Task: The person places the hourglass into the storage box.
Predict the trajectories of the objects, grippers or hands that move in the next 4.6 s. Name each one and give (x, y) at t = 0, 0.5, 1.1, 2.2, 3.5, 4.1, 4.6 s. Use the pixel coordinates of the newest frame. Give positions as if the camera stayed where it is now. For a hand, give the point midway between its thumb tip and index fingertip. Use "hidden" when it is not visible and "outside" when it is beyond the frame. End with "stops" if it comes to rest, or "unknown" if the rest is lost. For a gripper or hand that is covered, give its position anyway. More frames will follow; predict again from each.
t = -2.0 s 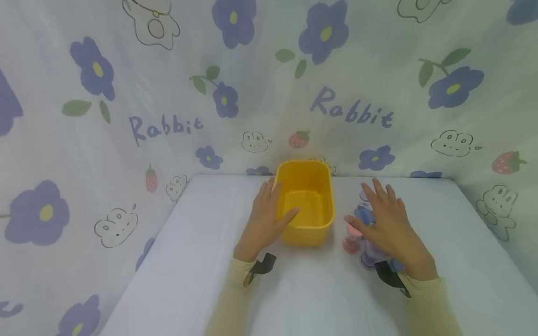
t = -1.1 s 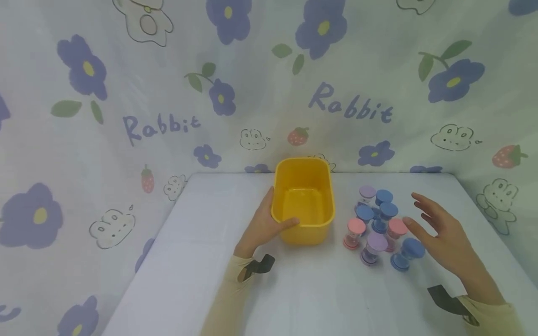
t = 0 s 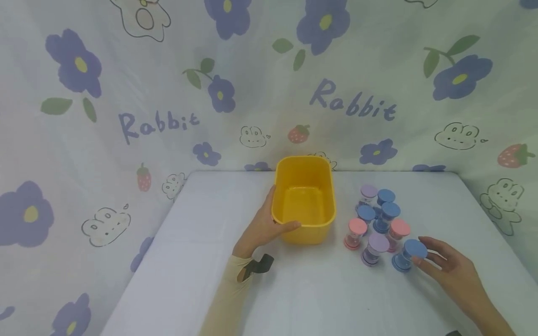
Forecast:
blue hourglass: (409, 256) (409, 257) (415, 255) (412, 220) (348, 171) (316, 156) (300, 155)
right hand: (410, 250) (409, 252) (419, 249) (418, 210) (349, 156) (312, 144) (295, 143)

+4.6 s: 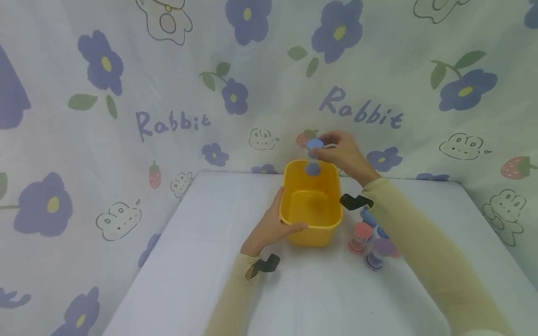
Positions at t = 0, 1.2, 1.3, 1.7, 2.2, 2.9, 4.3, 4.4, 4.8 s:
blue hourglass: (314, 157) (302, 178) (302, 180) (300, 184) stops
right hand: (306, 146) (292, 171) (292, 172) (287, 175) (287, 176) (287, 176) (295, 163) (298, 163) (324, 169)

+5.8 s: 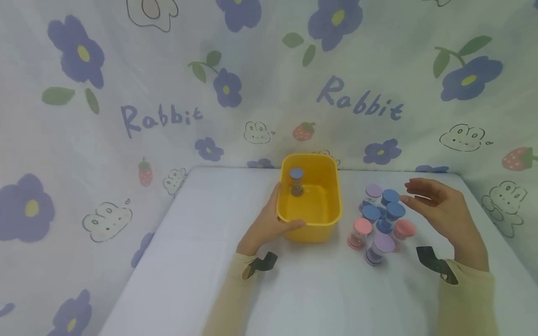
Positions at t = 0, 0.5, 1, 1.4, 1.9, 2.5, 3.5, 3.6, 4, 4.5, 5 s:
pink hourglass: (401, 234) (401, 234) (402, 234) (402, 233) (403, 233) (407, 230) (417, 216) (417, 217) (414, 215) (393, 193) (362, 172)
right hand: (400, 192) (403, 207) (398, 228) (396, 230) (398, 228) (402, 222) (415, 206) (414, 206) (413, 203) (393, 182) (358, 157)

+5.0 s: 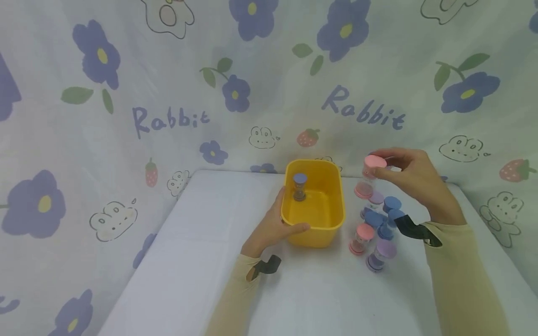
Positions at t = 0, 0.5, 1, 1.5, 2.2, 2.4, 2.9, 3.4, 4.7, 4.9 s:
pink hourglass: (369, 176) (350, 167) (328, 166) (311, 171) (301, 183) (300, 185) (300, 189) (299, 195) (298, 199) (300, 199)
right hand: (363, 163) (340, 154) (316, 156) (299, 161) (289, 176) (289, 179) (289, 184) (289, 188) (288, 194) (292, 180)

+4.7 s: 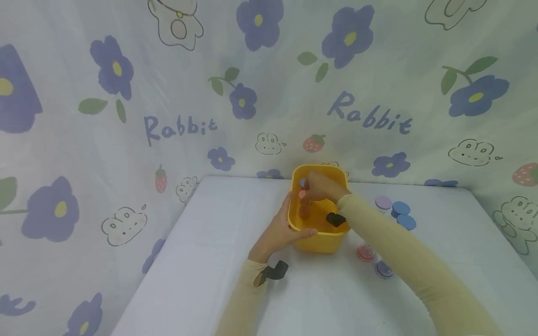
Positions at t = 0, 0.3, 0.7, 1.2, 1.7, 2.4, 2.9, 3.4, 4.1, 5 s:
blue hourglass: (404, 224) (404, 224) (404, 224) (404, 224) (404, 224) (404, 224) (408, 224) (408, 224) (412, 221) (401, 195)
right hand: (295, 199) (299, 184) (331, 169) (385, 187) (397, 199) (402, 210) (400, 219) (398, 223) (402, 217) (397, 185)

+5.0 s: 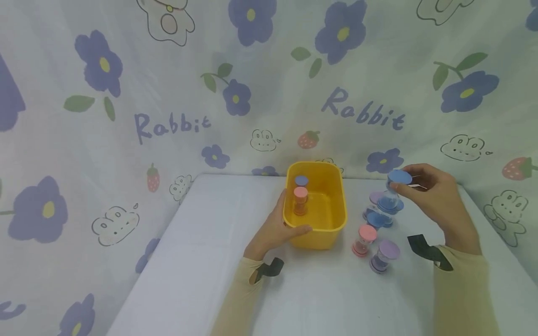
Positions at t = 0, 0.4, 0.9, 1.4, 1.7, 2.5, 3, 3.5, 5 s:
blue hourglass: (393, 190) (375, 182) (350, 180) (324, 187) (313, 193) (301, 209) (301, 213) stops
right hand: (391, 181) (371, 170) (343, 166) (314, 177) (302, 185) (291, 203) (290, 211) (288, 212) (303, 194)

